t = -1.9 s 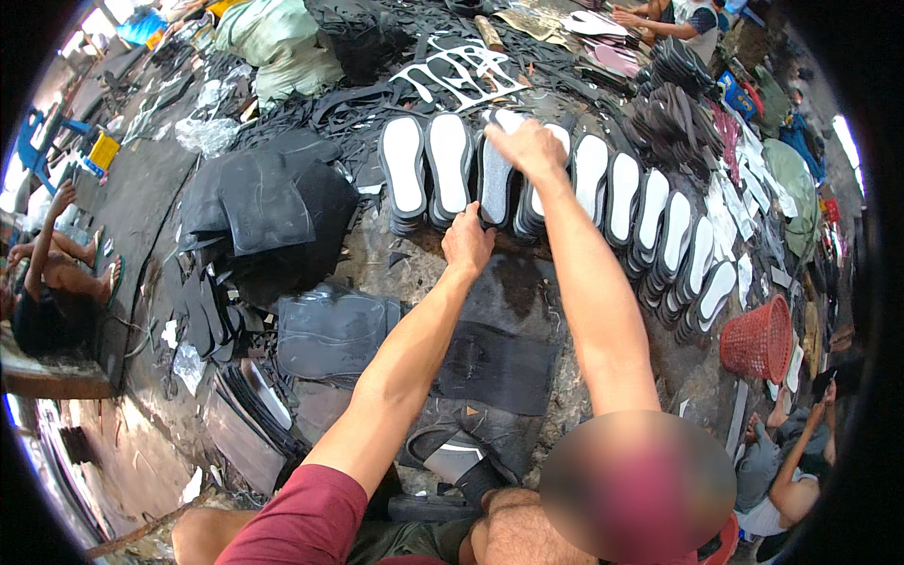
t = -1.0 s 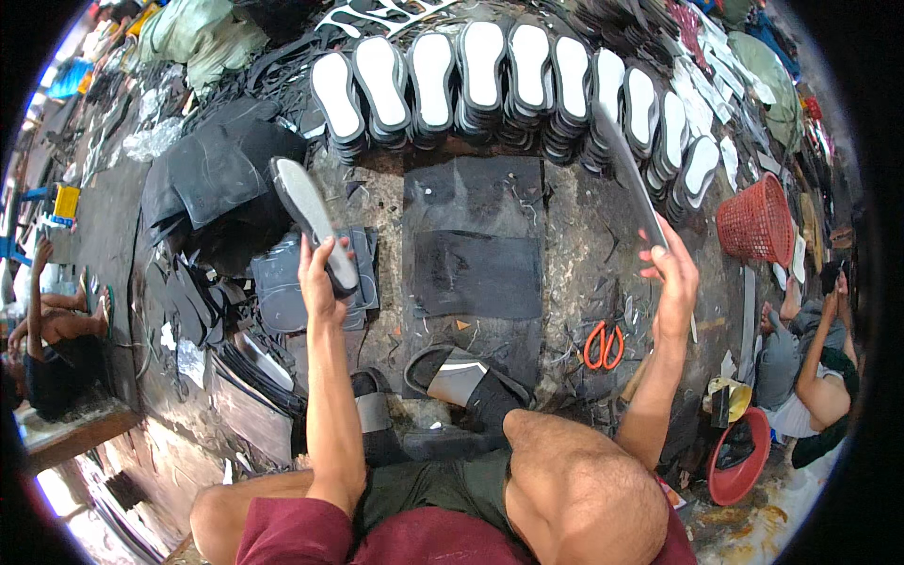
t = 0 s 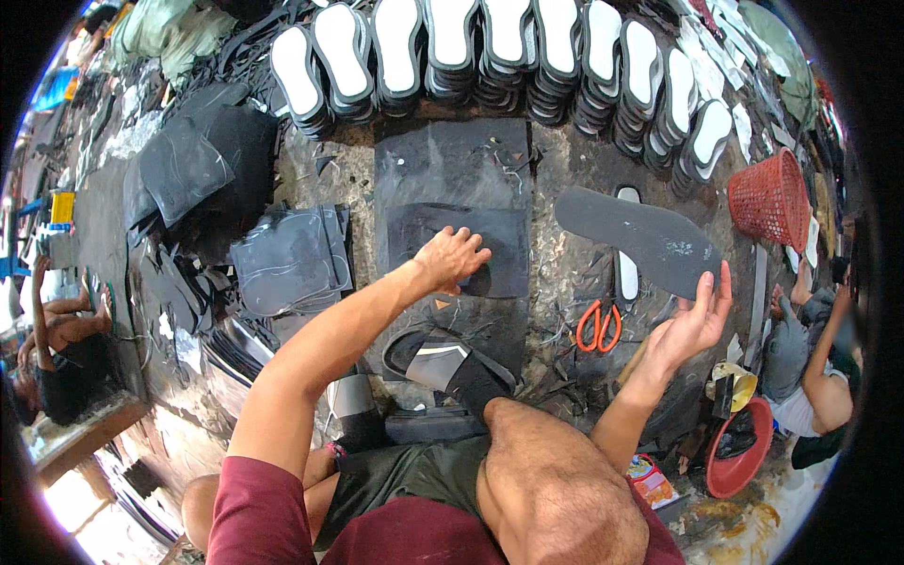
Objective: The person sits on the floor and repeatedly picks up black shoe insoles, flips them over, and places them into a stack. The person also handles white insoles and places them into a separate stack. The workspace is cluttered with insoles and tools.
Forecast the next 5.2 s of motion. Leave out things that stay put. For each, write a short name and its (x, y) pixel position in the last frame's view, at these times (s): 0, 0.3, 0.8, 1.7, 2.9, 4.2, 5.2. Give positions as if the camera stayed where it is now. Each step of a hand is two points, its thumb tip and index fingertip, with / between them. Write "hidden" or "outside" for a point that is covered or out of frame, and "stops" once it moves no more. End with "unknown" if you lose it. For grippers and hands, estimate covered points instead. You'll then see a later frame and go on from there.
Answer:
black insole with white pad: (638, 237) (633, 231) (494, 240) (464, 270) hidden (456, 222) (468, 220)
black insole with white pad: (627, 251) (627, 251) (627, 251) (627, 251) (627, 251) (589, 196) (337, 213)
black rubber sheet with traced outlines: (459, 250) (455, 225) (441, 263) (441, 263) (471, 288) (449, 252) (449, 252)
left hand: (463, 282)/(479, 255) (454, 227)/(453, 216) (427, 237)/(420, 221) (404, 273)/(395, 268) (435, 337)/(447, 298) (489, 283)/(471, 270) (323, 248)/(271, 249)
right hand: (709, 276)/(722, 265) (706, 268)/(720, 257) (566, 243)/(577, 223) (524, 268)/(533, 251) (497, 223)/(489, 196) (623, 228)/(662, 186) (408, 247)/(397, 232)

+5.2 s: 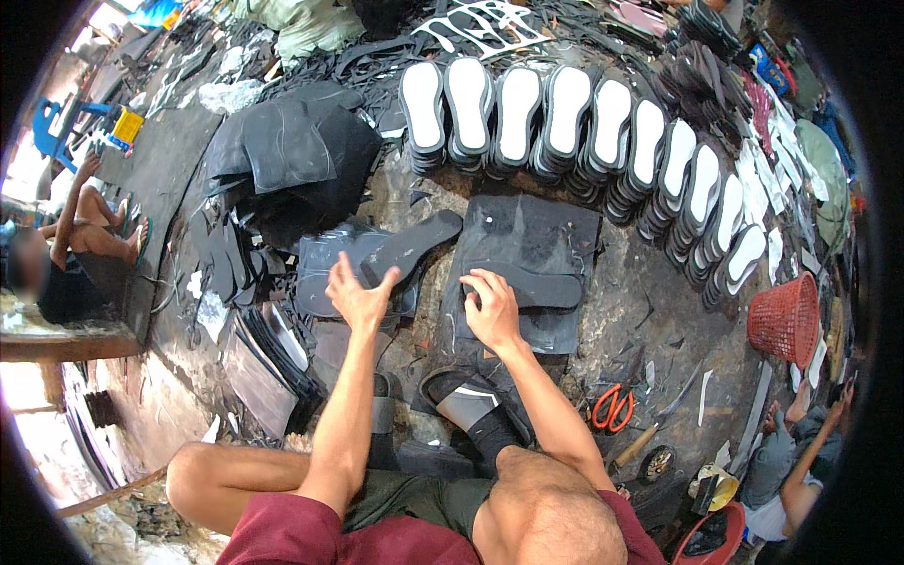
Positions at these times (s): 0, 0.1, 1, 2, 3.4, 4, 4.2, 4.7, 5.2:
black insole with white pad: (412, 247) (408, 248) (510, 257) (521, 328) (514, 324) hidden hidden hidden hidden
black rubber sheet with traced outlines: (523, 314) (523, 314) (523, 314) (523, 314) (523, 314) (437, 326) (425, 350) (439, 373) (442, 378)
left hand: (391, 274)/(341, 257) (386, 284)/(358, 261) (490, 281)/(496, 294) (467, 317)/(464, 299) (464, 316)/(454, 303) (416, 272)/(445, 275) (406, 240)/(447, 220) (395, 261)/(473, 245) (398, 265)/(475, 245)
right hand: (471, 297)/(466, 281) (468, 298)/(464, 281) (518, 345)/(515, 313) (585, 319)/(598, 301) (565, 328)/(587, 314) (476, 424)/(480, 393) (510, 340)/(533, 269) (495, 362)/(515, 347) (496, 339)/(544, 302)

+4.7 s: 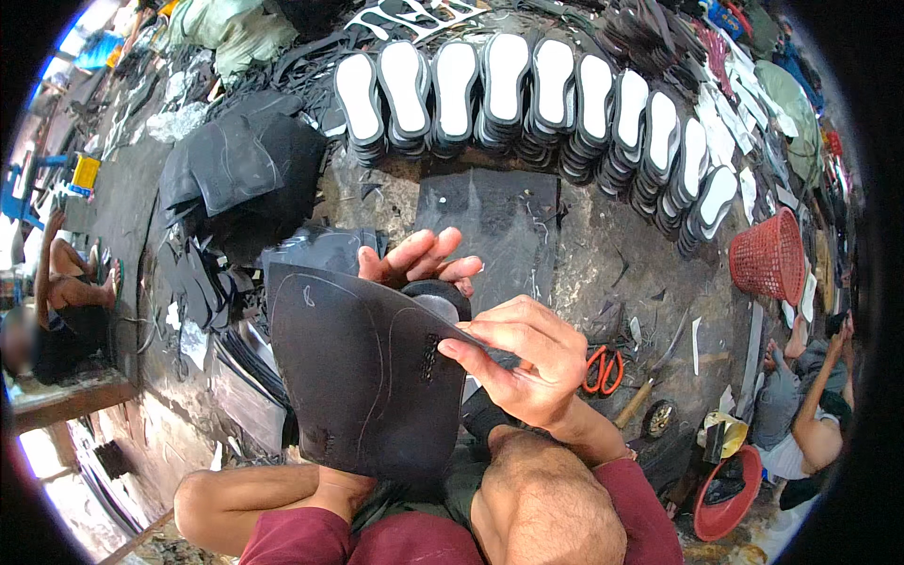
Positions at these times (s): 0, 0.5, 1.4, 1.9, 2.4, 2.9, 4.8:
black rubber sheet with traced outlines: (367, 370) (382, 367) (454, 336) (381, 237) (273, 145) stops
stack of black rubber sheets: (322, 254) (322, 254) (322, 254) (322, 254) (333, 276) (321, 276) (345, 318)
left hand: (339, 259)/(410, 230) (342, 262)/(412, 229) (430, 301)/(423, 285) (279, 210)/(296, 215) (293, 302)/(282, 303) (279, 275)/(268, 260) (298, 313)/(279, 305)
right hand: (451, 347)/(467, 329) (453, 321)/(496, 277) (479, 286)/(472, 271) (554, 180)/(549, 161) (419, 278)/(417, 266) (368, 284)/(365, 268) (518, 313)/(506, 294)

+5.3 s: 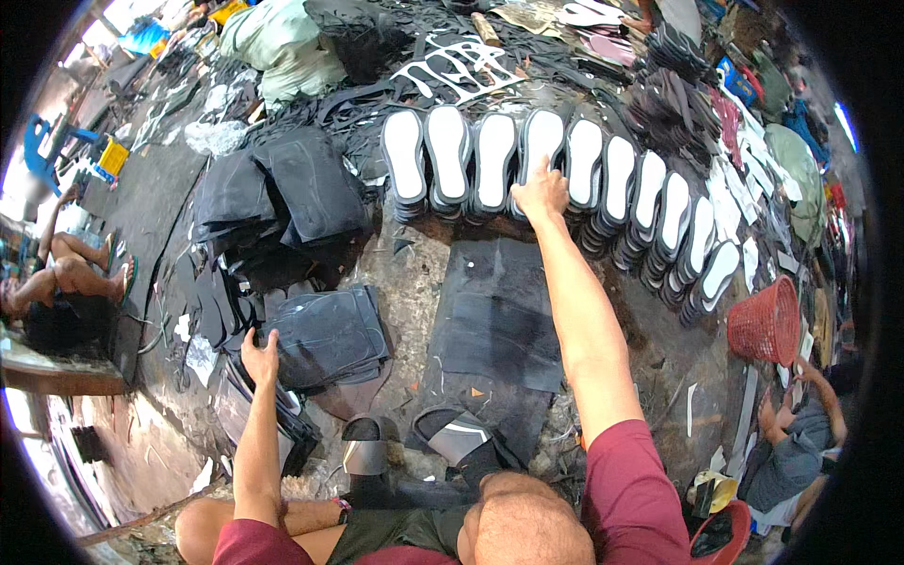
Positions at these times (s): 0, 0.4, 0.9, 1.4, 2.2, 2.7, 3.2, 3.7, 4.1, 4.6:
black insole with white pad: hidden (541, 156) (535, 152) (522, 97) (362, 326) (640, 355) (629, 317) (495, 358) (498, 360) (506, 361)
black insole with white pad: (542, 153) (546, 146) (540, 141) (531, 92) (625, 329) (622, 361) stops
left hand: (275, 333)/(254, 330) (385, 313)/(375, 291) (528, 229)/(531, 191) (513, 155)/(514, 154) (379, 355)/(365, 321) (503, 393)/(525, 356) (514, 331)/(510, 322) (446, 351)/(433, 341) (448, 360)/(438, 346) (492, 377)/(503, 359)
right hand: (517, 189)/(548, 158) (527, 174)/(564, 149) (525, 171)/(544, 149) (524, 135)/(548, 107) (625, 376)/(641, 348) (694, 377)/(708, 363) (679, 364)/(689, 351) (546, 374)/(556, 363) stops

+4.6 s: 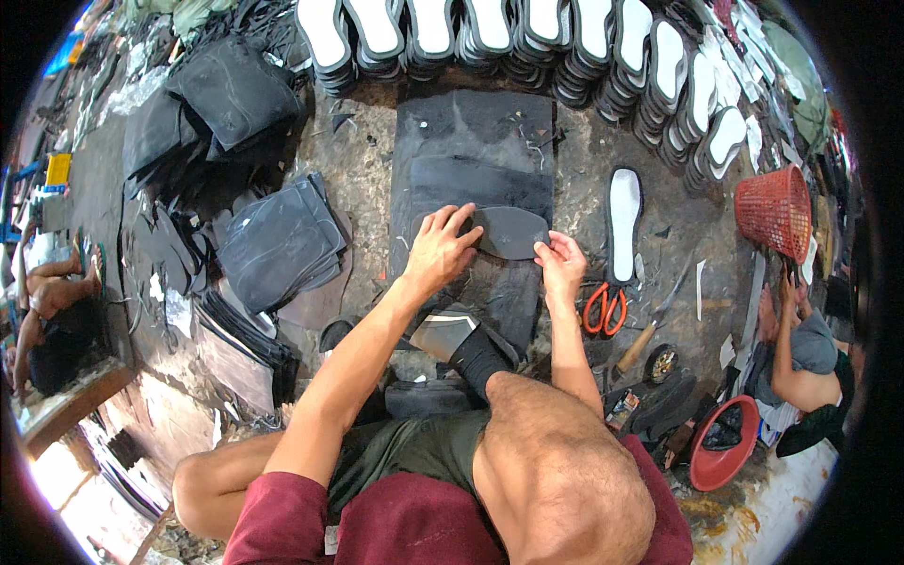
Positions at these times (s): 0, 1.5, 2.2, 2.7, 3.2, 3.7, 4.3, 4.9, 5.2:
black rubber sheet with traced outlines: (480, 198) (461, 213) (450, 200) (450, 200) (450, 200) (429, 209) (344, 297) (354, 352) (362, 344)
black insole with white pad: (487, 232) (455, 166) (447, 179) (447, 179) (447, 179) (423, 187) hidden hidden hidden
black insole with white pad: (623, 225) (623, 225) (465, 216) (449, 229) (449, 228) (434, 237) hidden hidden hidden
left hand: (471, 252)/(480, 229) (481, 236)/(465, 198) (401, 224)/(381, 204) (394, 231)/(380, 214) (394, 228)/(381, 211) (363, 242)/(369, 234) (311, 150)/(341, 185) (378, 184)/(417, 207) (362, 193)/(421, 179)
right hand: (537, 242)/(547, 232) (542, 185)/(543, 173) (533, 217)/(547, 191) (505, 229)/(517, 211) (507, 231)/(536, 216) (490, 244)/(512, 209) (400, 240)/(401, 166) (430, 292)/(447, 274) (435, 267)/(450, 249)

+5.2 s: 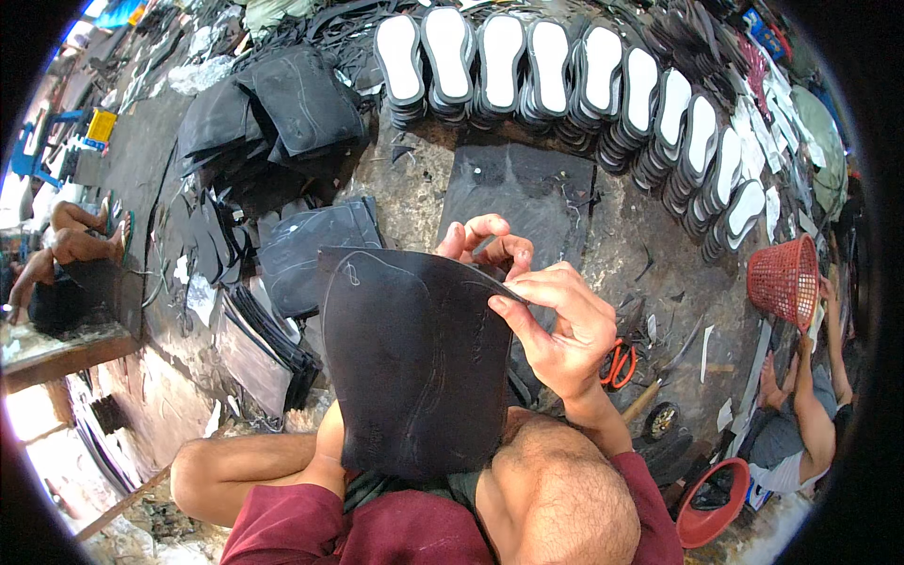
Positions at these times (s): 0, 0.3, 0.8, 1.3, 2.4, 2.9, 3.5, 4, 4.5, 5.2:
black rubber sheet with traced outlines: (417, 359) (417, 340) (470, 312) (253, 96) (227, 107) stops
black rubber sheet with traced outlines: hidden hidden hidden hidden hidden (370, 248) (540, 226) (475, 242) (512, 278) (512, 278)
left hand: (442, 226)/(496, 224) (421, 217)/(441, 193) (442, 281)/(453, 228) (180, 169)/(190, 153) (284, 274)/(272, 255) (329, 242)/(306, 226) (262, 256)/(222, 247) (443, 250)/(444, 253) (499, 233)/(480, 195) (608, 116)/(600, 74)
right hand: (496, 301)/(515, 288) (465, 332)/(512, 236) (490, 261)/(475, 241) (571, 193)/(574, 174) (310, 257)/(315, 234) (385, 226)/(385, 216) (591, 226)/(594, 214) (509, 244)/(507, 231) (607, 107)/(627, 82) (624, 130)/(632, 98)

